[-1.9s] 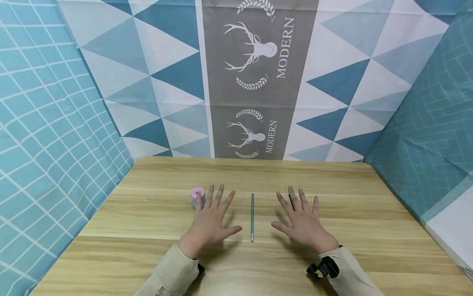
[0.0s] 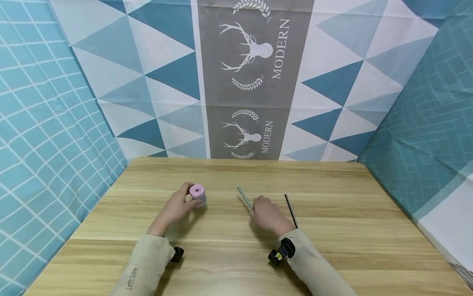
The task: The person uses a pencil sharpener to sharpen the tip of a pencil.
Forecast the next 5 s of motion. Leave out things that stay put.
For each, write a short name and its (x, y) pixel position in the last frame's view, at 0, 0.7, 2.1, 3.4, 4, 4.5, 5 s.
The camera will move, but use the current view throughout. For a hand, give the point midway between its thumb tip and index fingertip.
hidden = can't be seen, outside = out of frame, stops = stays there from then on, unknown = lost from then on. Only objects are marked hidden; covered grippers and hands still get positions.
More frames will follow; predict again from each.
pink and lavender pencil sharpener: (198, 194) (215, 195) (233, 215) (230, 212) (233, 215) (229, 211) (230, 211)
green striped pencil: (249, 204) (260, 190) (264, 212) (260, 212) (264, 217) (260, 211) (261, 211)
left hand: (194, 195) (212, 195) (231, 212) (232, 209) (236, 214) (232, 208) (232, 208)
right hand: (249, 214) (264, 196) (268, 214) (256, 215) (264, 222) (259, 214) (259, 216)

